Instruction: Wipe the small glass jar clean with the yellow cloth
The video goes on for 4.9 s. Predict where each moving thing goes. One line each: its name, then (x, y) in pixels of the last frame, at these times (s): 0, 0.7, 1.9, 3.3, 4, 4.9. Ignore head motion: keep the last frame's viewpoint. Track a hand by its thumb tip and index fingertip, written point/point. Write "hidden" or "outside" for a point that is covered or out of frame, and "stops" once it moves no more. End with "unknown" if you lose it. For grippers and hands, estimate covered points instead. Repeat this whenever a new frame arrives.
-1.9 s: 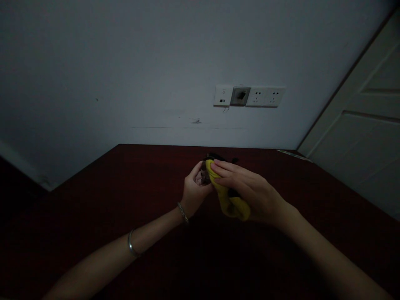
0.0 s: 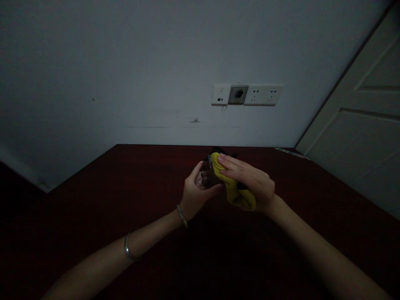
small glass jar: (209, 172) (204, 175) (214, 170) (220, 169) (218, 169) (208, 164)
yellow cloth: (232, 186) (229, 192) (240, 163) (239, 164) (244, 162) (242, 186)
left hand: (223, 186)/(208, 161) (222, 189)/(206, 161) (222, 182)/(216, 166) (229, 191)/(221, 164) (228, 190)/(213, 161) (216, 178)/(208, 160)
right hand: (229, 199)/(220, 173) (225, 200)/(210, 176) (229, 167)/(227, 151) (219, 183)/(227, 148) (235, 159)/(229, 148) (230, 194)/(219, 172)

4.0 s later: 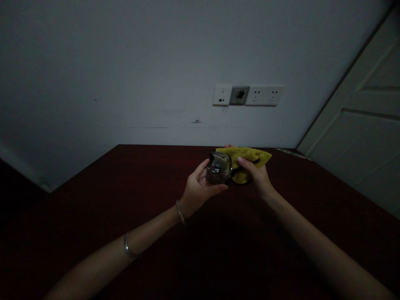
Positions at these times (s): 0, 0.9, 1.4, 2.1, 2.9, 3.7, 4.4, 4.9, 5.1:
small glass jar: (219, 168) (208, 164) (216, 168) (208, 167) (210, 165) (212, 169) (213, 167) (208, 163) (210, 167)
yellow cloth: (244, 162) (242, 185) (248, 168) (259, 167) (227, 197) (236, 181) (255, 166) (245, 186) (251, 175)
left hand: (229, 190)/(214, 160) (217, 178)/(209, 160) (224, 186)/(213, 163) (217, 181)/(202, 160) (218, 182)/(205, 160) (224, 183)/(214, 165) (221, 180)/(212, 164) (216, 175)/(208, 163) (221, 179)/(206, 161)
right hand: (236, 159)/(230, 147) (230, 194)/(220, 171) (233, 175)/(228, 158) (238, 171)/(234, 162) (224, 199)/(207, 182) (228, 186)/(219, 164) (238, 173)/(235, 156) (229, 194)/(219, 177) (232, 182)/(227, 163)

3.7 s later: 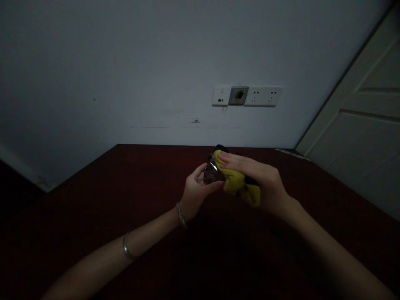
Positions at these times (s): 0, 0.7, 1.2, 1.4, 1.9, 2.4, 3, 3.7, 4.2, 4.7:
small glass jar: (212, 169) (212, 167) (207, 163) (210, 167) (207, 167) (215, 171) (212, 167) (216, 168) (227, 165) (223, 168)
yellow cloth: (236, 181) (255, 167) (245, 187) (251, 176) (236, 190) (255, 170) (266, 180) (239, 174) (252, 161) (249, 161)
left hand: (223, 183)/(214, 165) (221, 180)/(212, 164) (216, 175)/(207, 163) (220, 180)/(205, 161) (220, 181)/(203, 162) (223, 185)/(210, 166) (222, 179)/(212, 166) (228, 182)/(221, 170) (233, 192)/(222, 167) (230, 196)/(210, 150)
right hand: (228, 187)/(218, 165) (238, 173)/(235, 156) (229, 195)/(219, 177) (232, 182)/(227, 163) (227, 197)/(213, 174) (239, 175)/(234, 160) (238, 183)/(232, 171) (221, 192)/(223, 154) (226, 177)/(236, 148) (224, 178)/(232, 150)

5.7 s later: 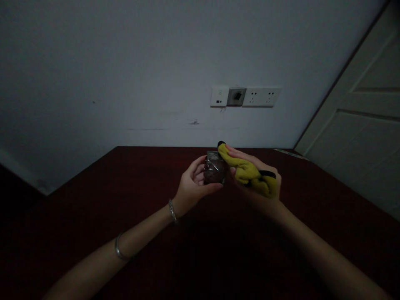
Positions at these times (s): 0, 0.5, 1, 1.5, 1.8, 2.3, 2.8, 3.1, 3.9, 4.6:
small glass jar: (215, 167) (203, 163) (205, 169) (200, 160) (208, 170) (204, 170) (209, 170) (211, 180) (210, 170) (207, 165)
yellow cloth: (249, 173) (247, 186) (236, 187) (238, 192) (237, 181) (231, 192) (253, 176) (239, 178) (255, 172) (238, 189)
left hand: (222, 188)/(208, 157) (210, 177)/(196, 153) (218, 189)/(201, 157) (208, 175)/(192, 155) (218, 189)/(200, 159) (218, 188)/(201, 161) (219, 189)/(200, 161) (225, 202)/(209, 166) (219, 186)/(202, 164) (216, 177)/(202, 164)
right hand: (227, 177)/(228, 153) (229, 191)/(222, 167) (223, 194)/(215, 170) (222, 201)/(213, 176) (225, 187)/(220, 166) (222, 196)/(211, 179) (232, 182)/(230, 168) (228, 183)/(221, 170) (232, 171)/(230, 160) (223, 187)/(216, 172)

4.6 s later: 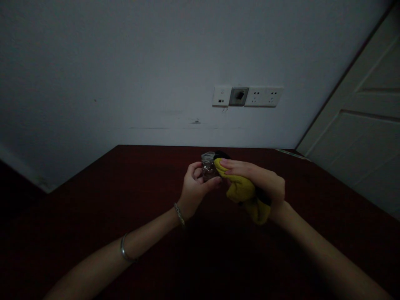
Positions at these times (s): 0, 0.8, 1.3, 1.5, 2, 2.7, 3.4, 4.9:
small glass jar: (209, 166) (215, 167) (215, 170) (211, 171) (208, 168) (208, 171) (215, 171) (220, 172)
yellow cloth: (243, 191) (239, 171) (246, 172) (242, 178) (237, 211) (231, 200) (260, 170) (245, 164)
left hand: (220, 178)/(204, 164) (223, 179)/(210, 165) (226, 187)/(215, 164) (224, 187)/(211, 162) (216, 185)/(204, 159) (218, 186)/(207, 160) (225, 184)/(214, 169) (228, 199)/(209, 153)
right hand: (228, 189)/(220, 174) (221, 193)/(219, 152) (226, 184)/(225, 151) (228, 185)/(223, 158) (229, 202)/(210, 188) (231, 191)/(213, 179) (240, 169)/(236, 154) (222, 172)/(224, 147)

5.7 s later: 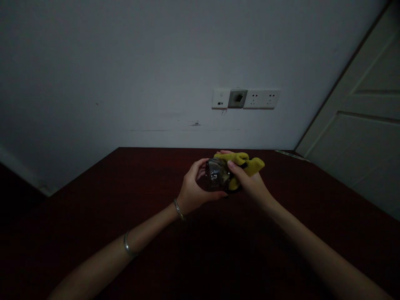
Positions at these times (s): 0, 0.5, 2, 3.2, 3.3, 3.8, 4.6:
small glass jar: (214, 175) (219, 176) (213, 171) (212, 172) (212, 172) (206, 169) (208, 172)
yellow cloth: (241, 165) (246, 167) (262, 207) (241, 171) (241, 171) (237, 181) (235, 178)
left hand: (228, 197)/(210, 162) (230, 202)/(213, 164) (220, 188)/(208, 163) (219, 185)/(209, 167) (219, 184)/(209, 167) (213, 178)/(205, 167) (218, 184)/(205, 167)
right hand: (226, 164)/(220, 154) (230, 164)/(221, 157) (232, 194)/(224, 189) (227, 175)/(224, 163) (226, 175)/(223, 163) (224, 188)/(218, 175) (222, 184)/(217, 171)

